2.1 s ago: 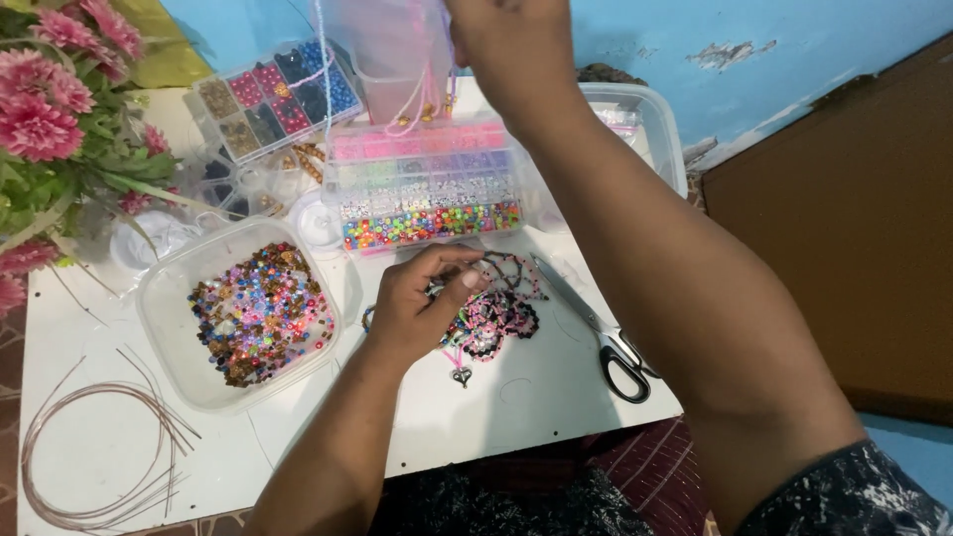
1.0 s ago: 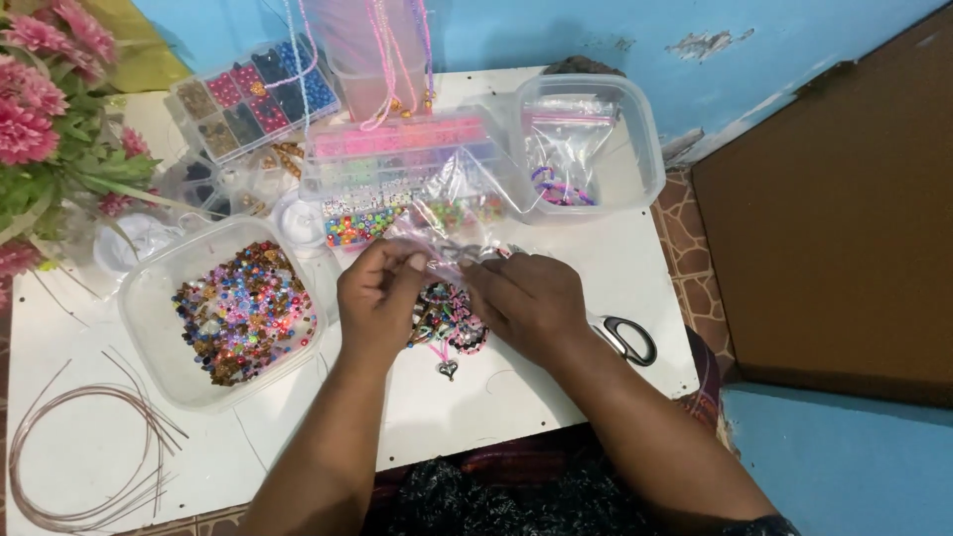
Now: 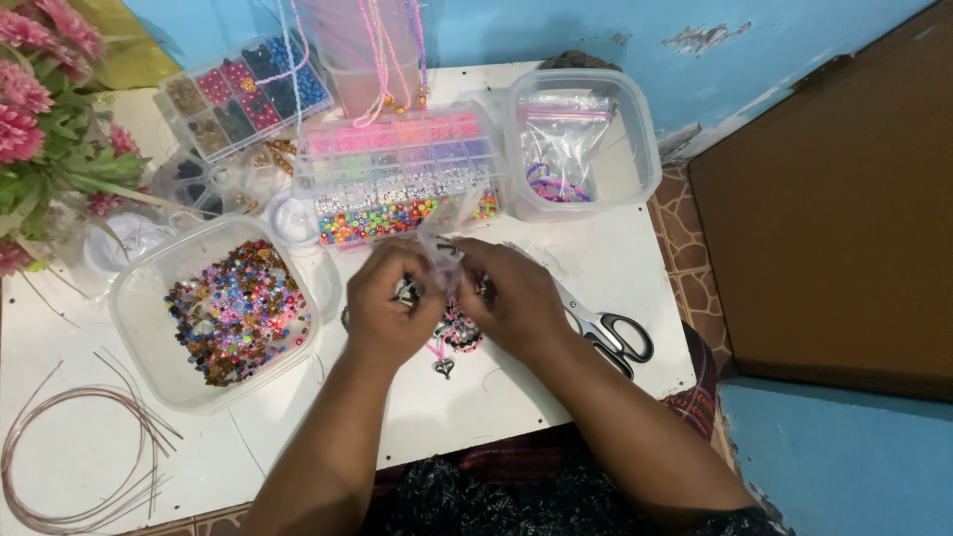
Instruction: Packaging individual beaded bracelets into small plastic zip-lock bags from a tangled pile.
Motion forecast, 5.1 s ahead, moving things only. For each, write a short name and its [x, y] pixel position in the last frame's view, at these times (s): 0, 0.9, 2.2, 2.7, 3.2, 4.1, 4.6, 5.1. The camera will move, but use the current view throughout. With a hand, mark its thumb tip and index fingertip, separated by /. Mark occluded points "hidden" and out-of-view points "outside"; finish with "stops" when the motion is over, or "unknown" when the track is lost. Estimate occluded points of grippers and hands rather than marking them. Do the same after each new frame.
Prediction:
small clear zip-lock bag: [450, 243] [410, 266] [358, 253] [355, 252] [357, 251] [365, 251] [397, 261] [409, 281]
brown beaded strand with red beads and amber pendant: hidden hidden [410, 333] [427, 314] [444, 292] [490, 234] [549, 213] [568, 215]
left hand: [437, 266]/[423, 283] [384, 247]/[410, 225] [380, 274]/[386, 203] [374, 272]/[384, 204] [377, 270]/[393, 203] [384, 268]/[409, 208] [431, 289]/[432, 228] [454, 319]/[387, 259]
right hand: [459, 278]/[458, 249] [470, 275]/[440, 273] [424, 323]/[415, 316] [447, 309]/[445, 300] [475, 275]/[464, 261] [578, 161]/[565, 140] [677, 91]/[666, 65] [673, 96]/[664, 77]

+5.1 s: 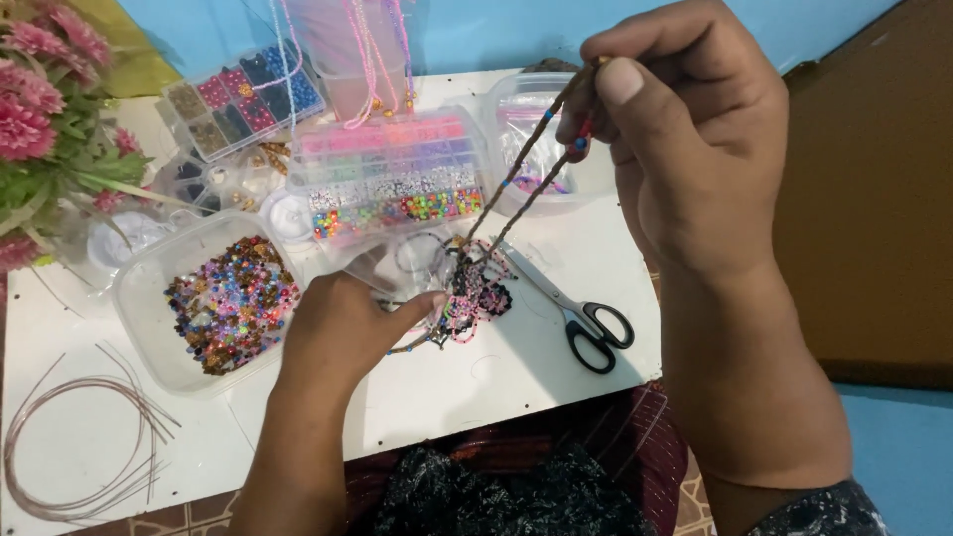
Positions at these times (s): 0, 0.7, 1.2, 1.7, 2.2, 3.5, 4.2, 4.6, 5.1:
small clear zip-lock bag: [399, 265] hidden hidden [403, 297] hidden hidden hidden hidden [408, 295]
brown beaded strand with red beads and amber pendant: [529, 176] [519, 178] [523, 168] [492, 142] [423, 255] [494, 211] [429, 268] [440, 259] [482, 253]
left hand: [441, 300]/[378, 248] [457, 294]/[454, 248] [476, 268]/[468, 261] [362, 230]/[383, 227] [440, 231]/[481, 244] [444, 251]/[457, 269] [369, 197]/[397, 222] [368, 215]/[392, 234] [394, 333]/[426, 258]
right hand: [610, 70]/[605, 56] [587, 76]/[581, 58] [609, 84]/[601, 60] [630, 152]/[626, 145] [489, 261]/[484, 251] [568, 167]/[555, 152] [476, 285]/[453, 256] [481, 272]/[469, 253] [519, 252]/[507, 229]

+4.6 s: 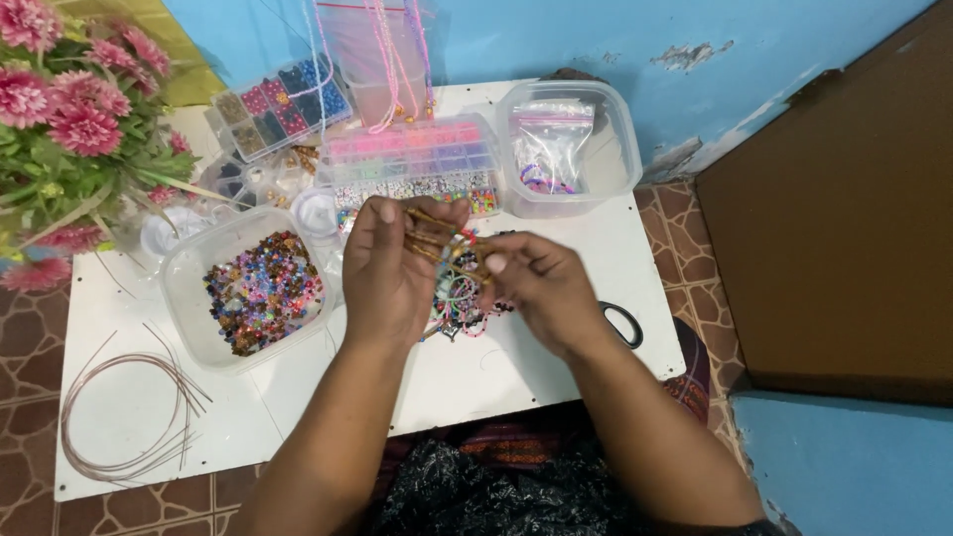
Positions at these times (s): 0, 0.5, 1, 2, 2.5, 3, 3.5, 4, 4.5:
small clear zip-lock bag: hidden [423, 287] [411, 287] [429, 278] [435, 279] [453, 282] [452, 279] [466, 269] [455, 256]
brown beaded strand with red beads and amber pendant: [451, 249] [491, 246] [497, 253] [491, 238] [480, 248] [461, 268] [463, 279] [466, 277] [461, 269]
left hand: [385, 204]/[407, 223] [409, 322]/[440, 252] [389, 288]/[449, 242] [450, 316]/[439, 231] [459, 317]/[434, 219] [477, 316]/[448, 216] [485, 326]/[445, 205] [470, 289]/[477, 253] [455, 236]/[468, 231]
right hand: [490, 264]/[480, 246] [526, 246]/[515, 224] [526, 252]/[515, 235] [531, 227]/[519, 204] [518, 231]/[508, 213] [476, 256]/[461, 242] [482, 271]/[459, 273] [474, 239]/[460, 222] [472, 209]/[463, 188]

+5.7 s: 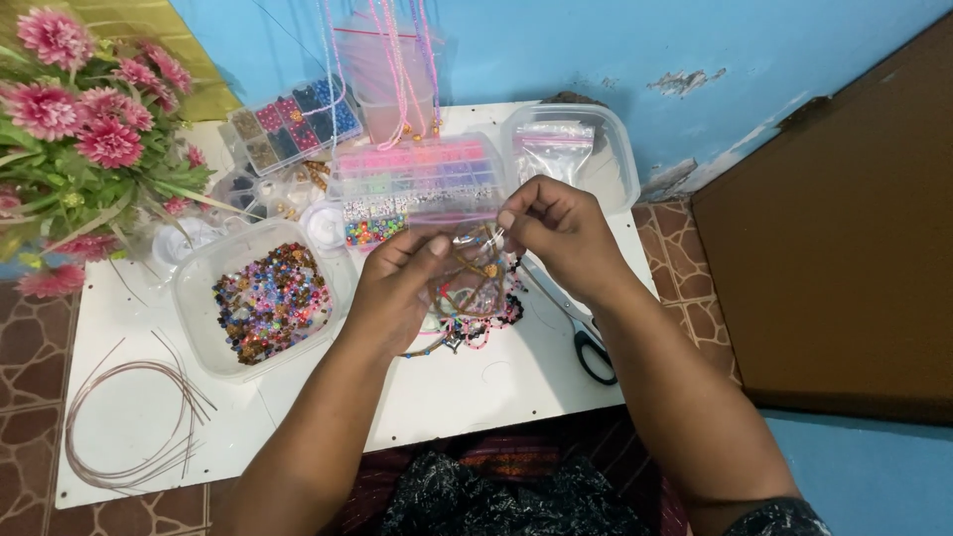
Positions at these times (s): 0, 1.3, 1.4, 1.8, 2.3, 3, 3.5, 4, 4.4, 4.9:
small clear zip-lock bag: [468, 271] [469, 291] [470, 293] [474, 286] [473, 290] [465, 287] [471, 266] [518, 189] [560, 161] [556, 159]
brown beaded strand with red beads and amber pendant: [468, 277] [472, 295] [472, 297] [475, 290] [475, 295] [469, 291] [479, 274] [518, 196] [560, 166] [556, 183]
left hand: [446, 243]/[458, 230] [480, 270]/[475, 261] [475, 268]/[470, 260] [458, 265]/[457, 262] [450, 258]/[460, 257] [456, 261]/[459, 258] [479, 285]/[488, 245] [453, 263]/[456, 237] [456, 285]/[462, 267] [459, 289]/[464, 273]
right hand: [505, 222]/[504, 218] [492, 274]/[491, 270] [495, 271]/[496, 267] [502, 263]/[505, 260] [493, 267]/[494, 264] [501, 265]/[497, 268] [510, 227]/[502, 220] [564, 145]/[564, 131] [601, 124]/[597, 121] [596, 145]/[592, 127]

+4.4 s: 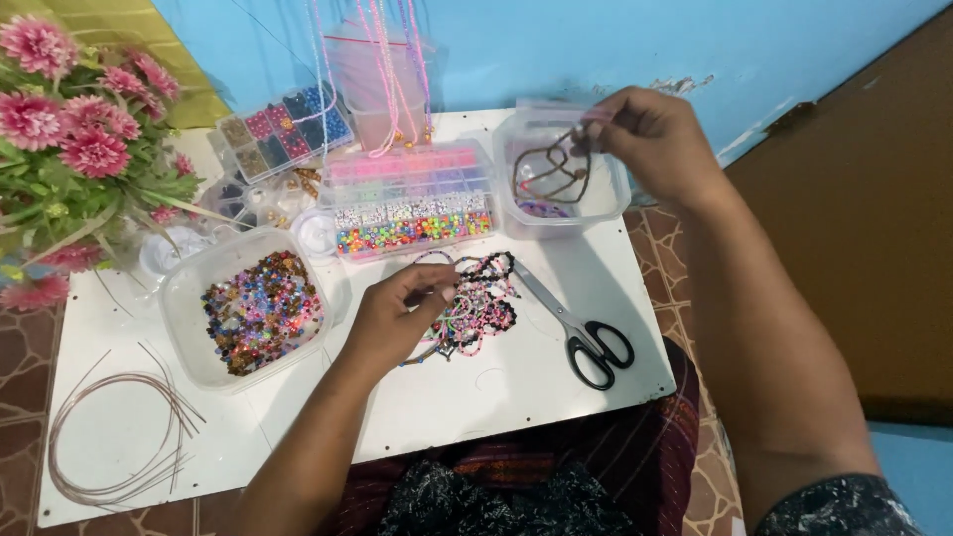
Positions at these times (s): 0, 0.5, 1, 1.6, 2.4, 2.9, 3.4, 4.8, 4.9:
small clear zip-lock bag: hidden hidden hidden [359, 65] [450, 207] [443, 312] [451, 309] [387, 327] [388, 322]
brown beaded strand with blue beads: [421, 356] [421, 356] hidden hidden hidden hidden hidden [464, 279] [469, 274]
left hand: [449, 291]/[455, 273] [452, 295]/[456, 278] [450, 296]/[454, 280] [448, 296]/[454, 284] [432, 305]/[431, 290] [440, 315]/[445, 329] [450, 331]/[454, 308] [395, 329]/[400, 327] [408, 338]/[415, 332]
right hand: [591, 130]/[588, 127] [587, 150]/[583, 132] [408, 122]/[394, 112] [384, 72]/[381, 81] [501, 253]/[500, 247] [470, 336]/[477, 321] [462, 324]/[461, 318] [487, 250]/[482, 247] [492, 240]/[485, 236]

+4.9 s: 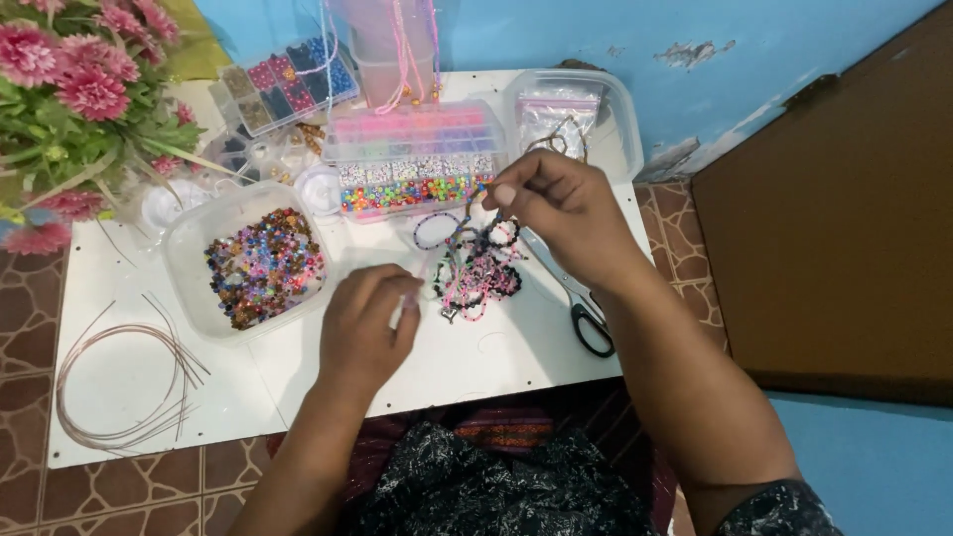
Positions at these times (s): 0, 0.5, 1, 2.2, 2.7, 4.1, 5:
small clear zip-lock bag: [390, 277] [404, 279] [419, 280] stops
brown beaded strand with blue beads: [474, 220] [482, 197] [473, 132] [463, 218] [440, 219] [434, 168] [447, 143]
pale green beaded bracelet: [447, 272] [452, 261] [457, 249] [500, 211] [497, 206] [468, 264] [473, 254]
left hand: [409, 294]/[416, 288] [462, 268]/[459, 246] [443, 231]/[445, 232] [424, 220]/[429, 224] [465, 242]/[470, 235] [357, 167]/[375, 187] [396, 151]/[424, 161]
right hand: [497, 191]/[491, 187] [509, 153]/[502, 149] [545, 124]/[551, 131] [531, 202]/[523, 191] [515, 197]/[505, 188] [513, 192]/[511, 182] [485, 243]/[472, 208]

